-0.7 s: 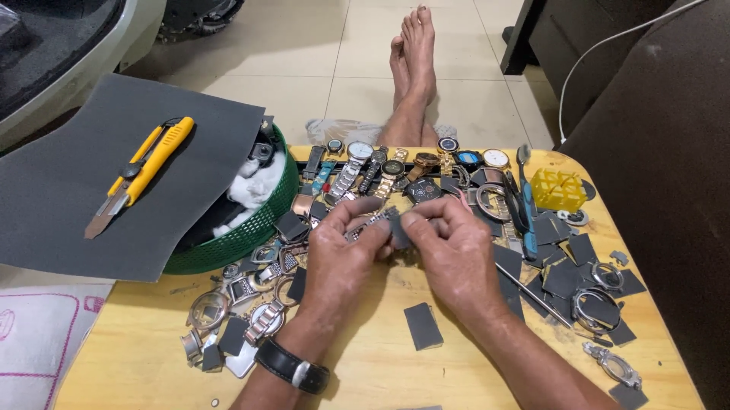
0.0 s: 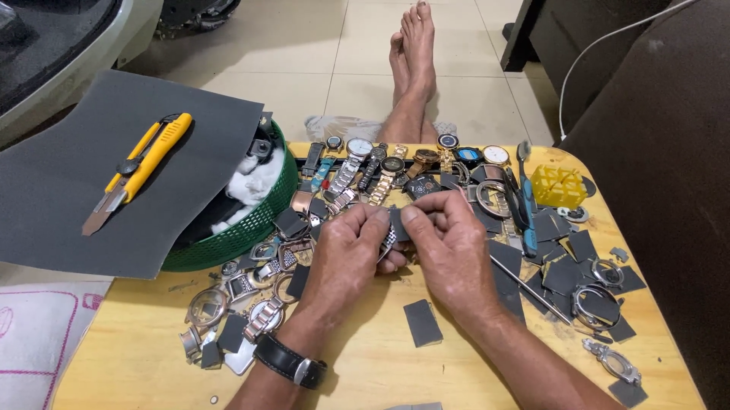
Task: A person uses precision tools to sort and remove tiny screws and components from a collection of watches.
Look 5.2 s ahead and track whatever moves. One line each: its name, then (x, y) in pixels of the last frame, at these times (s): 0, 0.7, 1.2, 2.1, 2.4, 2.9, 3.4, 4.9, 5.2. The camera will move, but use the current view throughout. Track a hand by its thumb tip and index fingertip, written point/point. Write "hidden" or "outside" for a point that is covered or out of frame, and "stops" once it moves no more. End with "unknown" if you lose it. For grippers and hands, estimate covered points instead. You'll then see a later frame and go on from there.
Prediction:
silver metal link watch: (387, 239) (386, 242) (390, 234) (403, 245) (402, 247) (390, 229) (379, 241) stops
left hand: (384, 218)/(400, 225) (377, 211)/(397, 214) (382, 218)/(401, 213) (391, 228)/(407, 230) (387, 229)/(405, 231) (376, 219)/(393, 219) (396, 241)/(388, 208) (391, 245)/(382, 205) (395, 244)/(382, 201)
right hand: (416, 210)/(419, 205) (395, 219)/(404, 207) (414, 210)/(422, 189) (402, 205)/(413, 198) (399, 213)/(411, 195) (408, 214)/(415, 191) (398, 209)/(410, 193) (398, 220)/(408, 190) (399, 222)/(400, 211)

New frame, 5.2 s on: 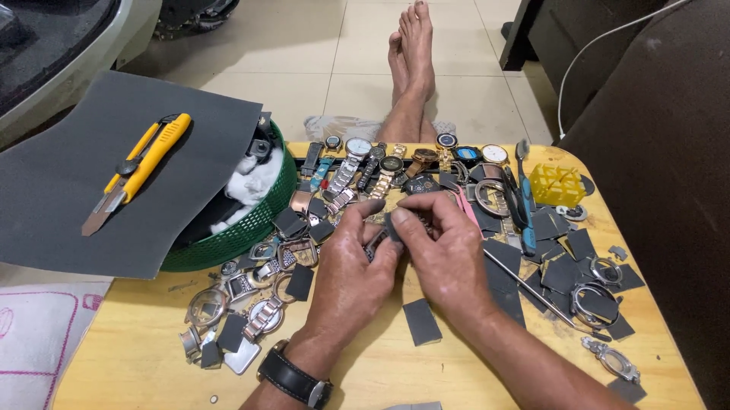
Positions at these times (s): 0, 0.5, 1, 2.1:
silver metal link watch: (375, 243) (384, 238) (398, 239) (396, 239)
small dark gray sandpaper piece: (392, 225) (403, 213) stops
right hand: (398, 222)/(399, 211) (405, 213)/(414, 189) (413, 208)/(418, 188) (411, 211)/(417, 188)

